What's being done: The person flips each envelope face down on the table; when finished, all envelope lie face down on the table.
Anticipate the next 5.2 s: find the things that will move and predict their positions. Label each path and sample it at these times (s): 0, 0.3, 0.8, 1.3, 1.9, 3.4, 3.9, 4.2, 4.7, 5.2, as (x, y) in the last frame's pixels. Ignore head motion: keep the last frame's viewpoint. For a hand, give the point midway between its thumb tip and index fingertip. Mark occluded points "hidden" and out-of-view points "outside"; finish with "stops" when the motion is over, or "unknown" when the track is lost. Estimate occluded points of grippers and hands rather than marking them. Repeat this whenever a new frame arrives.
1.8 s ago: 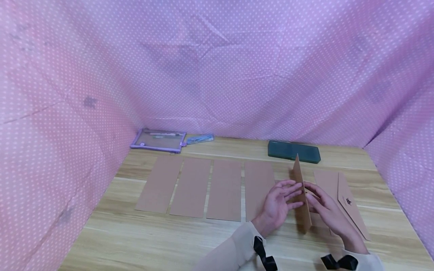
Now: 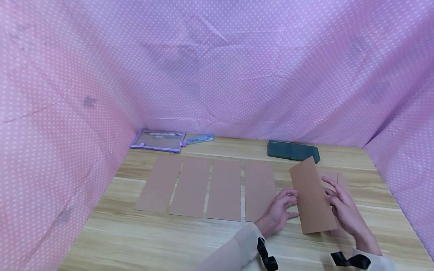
brown paper envelope: (313, 195) (314, 195) (314, 195) (315, 196) (312, 195) (301, 194) (299, 194) stops
left hand: (298, 198) (298, 198) (298, 199) (298, 201) (299, 204) (289, 201) (289, 198) (294, 200) stops
right hand: (325, 188) (326, 189) (326, 190) (327, 190) (326, 191) (317, 197) (316, 198) stops

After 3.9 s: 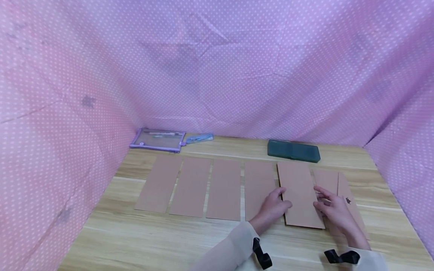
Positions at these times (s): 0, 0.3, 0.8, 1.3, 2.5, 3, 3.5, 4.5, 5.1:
left hand: (289, 198) (294, 200) (295, 199) (294, 198) (296, 198) (311, 204) (323, 210) (337, 215) (336, 214)
right hand: (316, 197) (315, 198) (313, 196) (313, 197) (329, 198) (351, 201) (358, 204) (351, 206) (350, 205)

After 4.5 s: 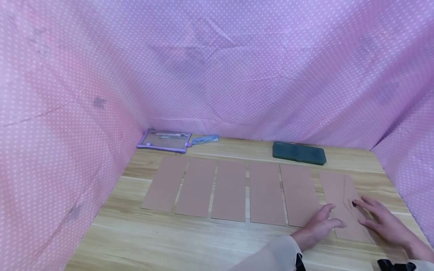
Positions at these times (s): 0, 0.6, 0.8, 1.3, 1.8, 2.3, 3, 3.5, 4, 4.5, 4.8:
left hand: (343, 217) (342, 217) (342, 216) (338, 213) (339, 213) (343, 213) (341, 209) (340, 205) stops
right hand: (358, 209) (357, 208) (357, 208) (356, 208) (356, 208) (356, 207) (345, 205) (341, 204) (341, 201) (343, 201) (345, 201)

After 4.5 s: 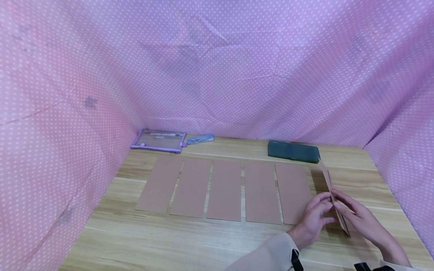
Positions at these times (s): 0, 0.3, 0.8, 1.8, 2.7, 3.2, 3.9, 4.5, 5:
left hand: (335, 201) (335, 201) (336, 201) (339, 205) (334, 207) (331, 205) (330, 199) (329, 201) (326, 203)
right hand: (337, 198) (339, 199) (343, 197) (346, 197) (356, 201) (359, 200) (357, 203) (355, 201) (350, 203)

